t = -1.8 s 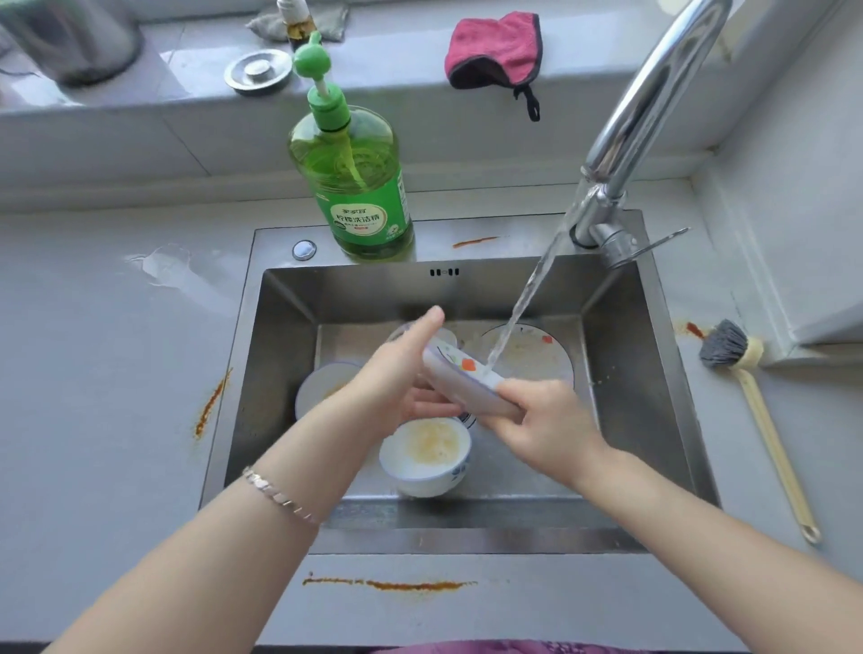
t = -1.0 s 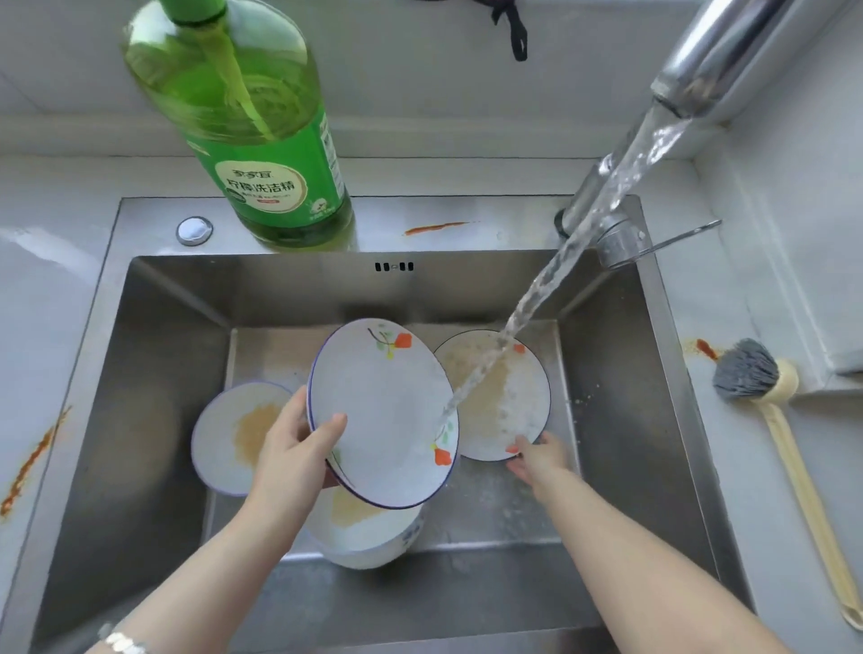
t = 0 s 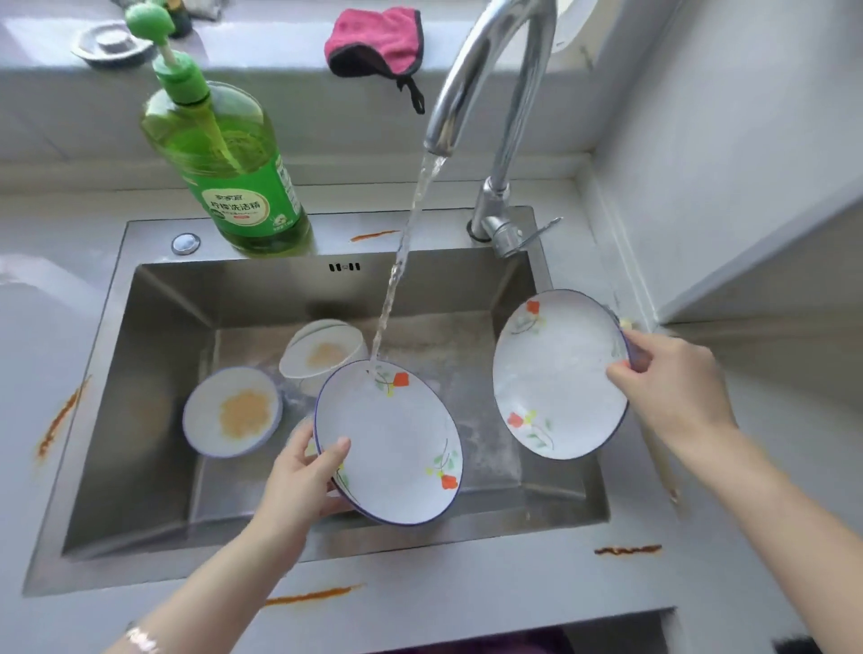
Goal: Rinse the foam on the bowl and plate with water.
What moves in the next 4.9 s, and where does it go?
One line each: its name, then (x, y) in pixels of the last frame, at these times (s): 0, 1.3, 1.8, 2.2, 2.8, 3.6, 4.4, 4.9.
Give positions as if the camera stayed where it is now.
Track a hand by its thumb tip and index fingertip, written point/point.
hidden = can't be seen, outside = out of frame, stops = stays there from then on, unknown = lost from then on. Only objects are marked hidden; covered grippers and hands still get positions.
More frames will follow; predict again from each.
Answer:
floral plate with blue rim: (388, 442) (440, 413) stops
floral plate with dark rim: (561, 373) (517, 357) (369, 378) (363, 354) (340, 333) (319, 347) (281, 384) (349, 362)
left hand: (346, 440)/(346, 417) (425, 424)/(418, 412) (270, 371)/(298, 351) (269, 345)/(302, 332) (248, 343)/(298, 336) (247, 317)/(260, 303) (218, 378)/(252, 394) (260, 336)/(255, 308)
right hand: (624, 366)/(612, 367) (581, 394)/(581, 369) (454, 415)/(451, 378) (284, 375)/(299, 312) (272, 380)/(258, 342) (403, 357)/(394, 349) (327, 450)/(340, 418) (400, 341)/(401, 347)

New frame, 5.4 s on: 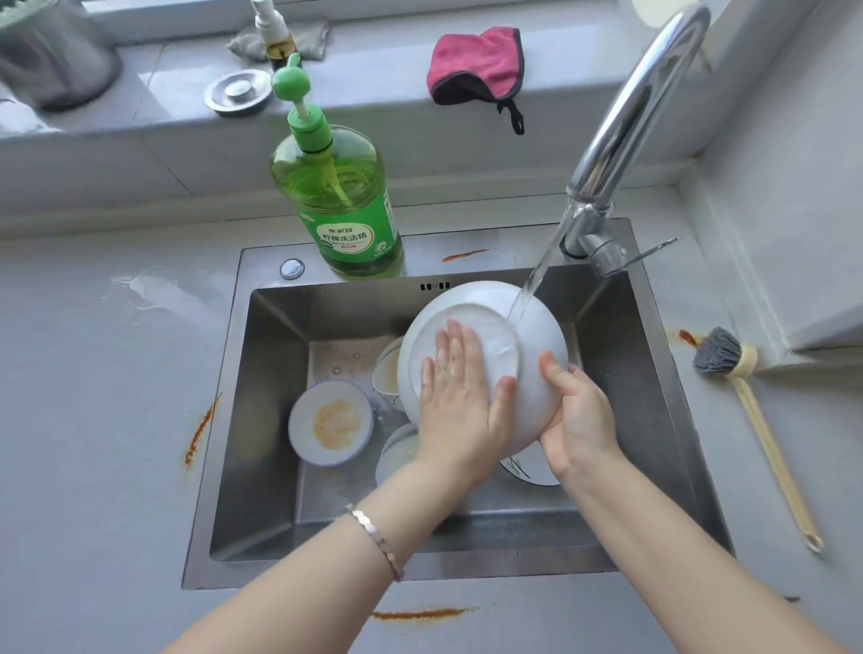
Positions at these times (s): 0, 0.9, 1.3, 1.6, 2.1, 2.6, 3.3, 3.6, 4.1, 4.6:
floral plate with dark rim: (483, 369) (500, 355) (491, 361) (475, 328) (460, 408) (480, 390) (553, 438) (575, 427) (549, 424) (539, 425)
left hand: (509, 383)/(465, 320) (506, 315)/(497, 270) (447, 270)/(456, 261) (416, 322)/(390, 333) (432, 337)/(437, 375) (394, 366)/(416, 352) (402, 419)/(409, 429) (400, 438)/(402, 440) (399, 443)/(406, 438) (381, 458)/(388, 454)
right hand: (536, 352)/(531, 352) (526, 330)/(541, 346) (534, 323)/(546, 334) (529, 307)/(539, 319) (462, 433)/(493, 438) (546, 384)/(532, 373) (591, 395)/(558, 367) (625, 422)/(621, 402) (593, 446)/(594, 431) (575, 457)/(583, 449)

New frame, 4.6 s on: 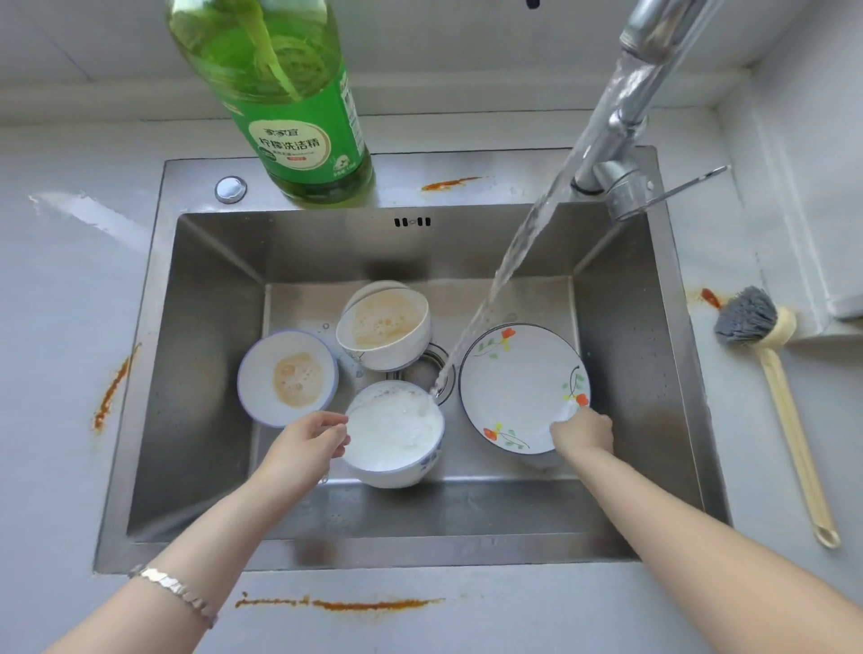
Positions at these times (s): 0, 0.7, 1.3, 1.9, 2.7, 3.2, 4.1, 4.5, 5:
white bowl with blue rim and flowers: (392, 432) (384, 441) (383, 435) (467, 316) (401, 319) (420, 407) (427, 335) (517, 311) (495, 304)
left hand: (340, 426)/(349, 420) (308, 439)/(313, 428) (327, 377)/(336, 409) (397, 309)/(399, 249) (375, 362)/(335, 299) (353, 368)/(411, 314) (342, 305)/(348, 281) (508, 307)/(451, 238) (511, 333)/(448, 245)
right hand: (562, 426)/(571, 416) (434, 450)/(431, 440) (456, 443)/(439, 440) (455, 461)/(395, 370) (459, 408)/(404, 413) (442, 315)/(407, 322) (486, 306)/(451, 322) (576, 287)/(523, 287) (548, 279)/(510, 297)

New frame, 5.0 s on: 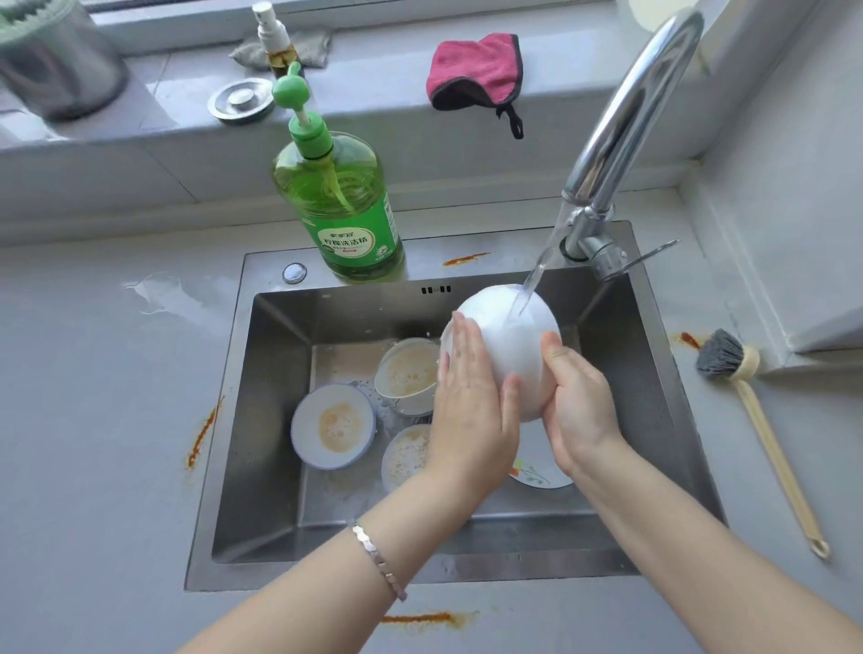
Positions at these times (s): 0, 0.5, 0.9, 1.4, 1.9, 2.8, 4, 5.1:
white bowl with blue rim and flowers: (502, 352) (516, 338) (515, 318) (483, 327) (485, 385) (571, 437) (549, 422) (549, 422)
white bowl with blue rim and flowers: (415, 461) (415, 461) (415, 461) (415, 461) (415, 461) (415, 461) (401, 459) (336, 475)
left hand: (513, 372)/(465, 312) (464, 276)/(486, 281) (464, 258)/(487, 272) (435, 341)/(458, 367) (442, 390)/(449, 375) (392, 458)/(396, 452) (349, 467)/(358, 459) (358, 434)/(367, 420)
right hand: (541, 332)/(514, 346) (541, 315)/(543, 359) (562, 295)/(543, 309) (506, 323)/(517, 364) (567, 389)/(524, 373) (589, 428)/(605, 414) (451, 472)/(466, 478) (503, 398)/(484, 357)

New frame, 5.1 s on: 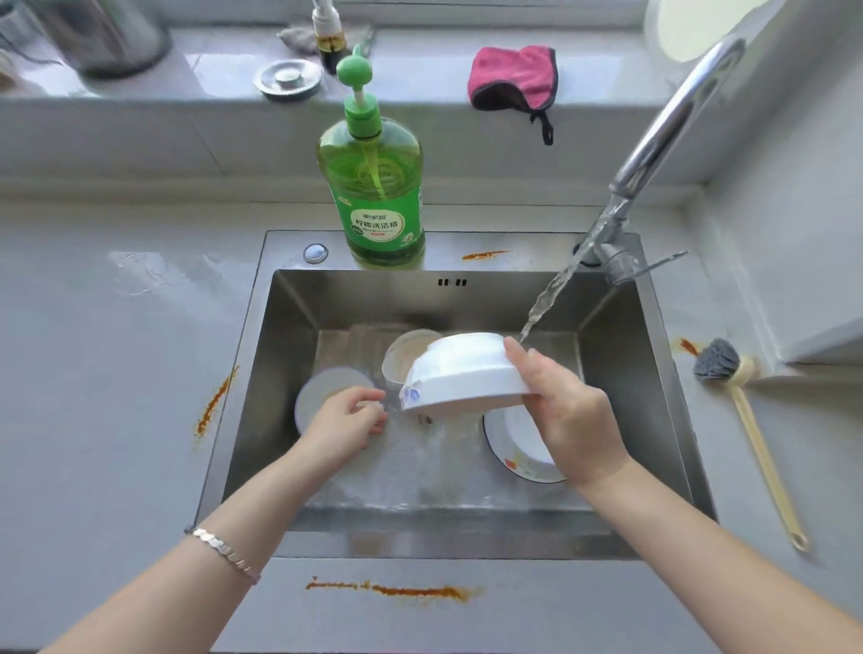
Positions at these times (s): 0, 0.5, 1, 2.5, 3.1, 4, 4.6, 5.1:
white bowl with blue rim and flowers: (467, 373) (505, 358) (487, 346) (444, 383) (477, 410) (501, 361) (490, 354) (545, 370)
left hand: (378, 408)/(387, 395) (453, 351)/(455, 328) (426, 322)/(439, 304) (398, 366)/(414, 344) (394, 368)/(403, 349) (444, 338)/(466, 338) (461, 375)/(451, 364) (519, 404)/(498, 332)
right hand: (528, 378)/(515, 337) (542, 402)/(526, 371) (507, 445)/(453, 425) (472, 431)/(461, 424) (490, 422)/(492, 362) (577, 358)/(546, 352) (493, 363)/(514, 324) (598, 349)/(552, 374)

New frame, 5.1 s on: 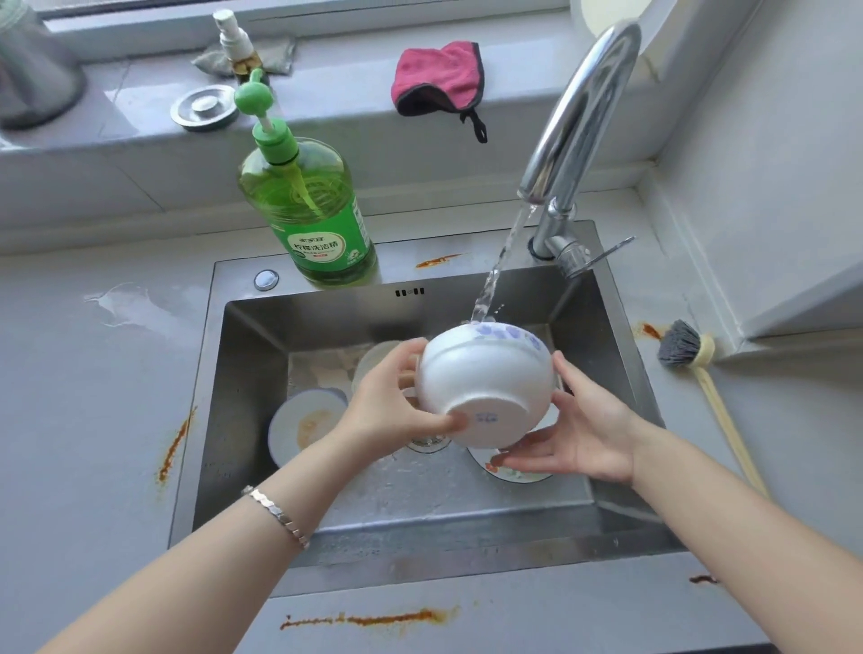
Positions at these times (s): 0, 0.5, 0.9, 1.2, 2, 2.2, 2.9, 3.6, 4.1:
white bowl with blue rim and flowers: (485, 384) (457, 371) (479, 415) (477, 458) (527, 419) stops
plain white bowl: (384, 369) (384, 369) (384, 369) (384, 369) (384, 369) (384, 369) (384, 369) (363, 393) (386, 422)
left hand: (467, 421)/(442, 347) (401, 369)/(419, 349) (381, 415)/(386, 398) (373, 444)/(382, 434) (410, 434)/(416, 429) (407, 438)/(412, 434) (307, 441)/(316, 433) (272, 427)/(284, 413) (312, 433)/(322, 420)
right hand: (547, 351)/(506, 381) (495, 406)/(478, 358) (484, 414)/(491, 350) (471, 448)/(471, 390) (561, 436)/(559, 429) (556, 442)/(568, 425) (374, 385)/(388, 407) (401, 407)/(396, 349) (445, 417)/(400, 356)

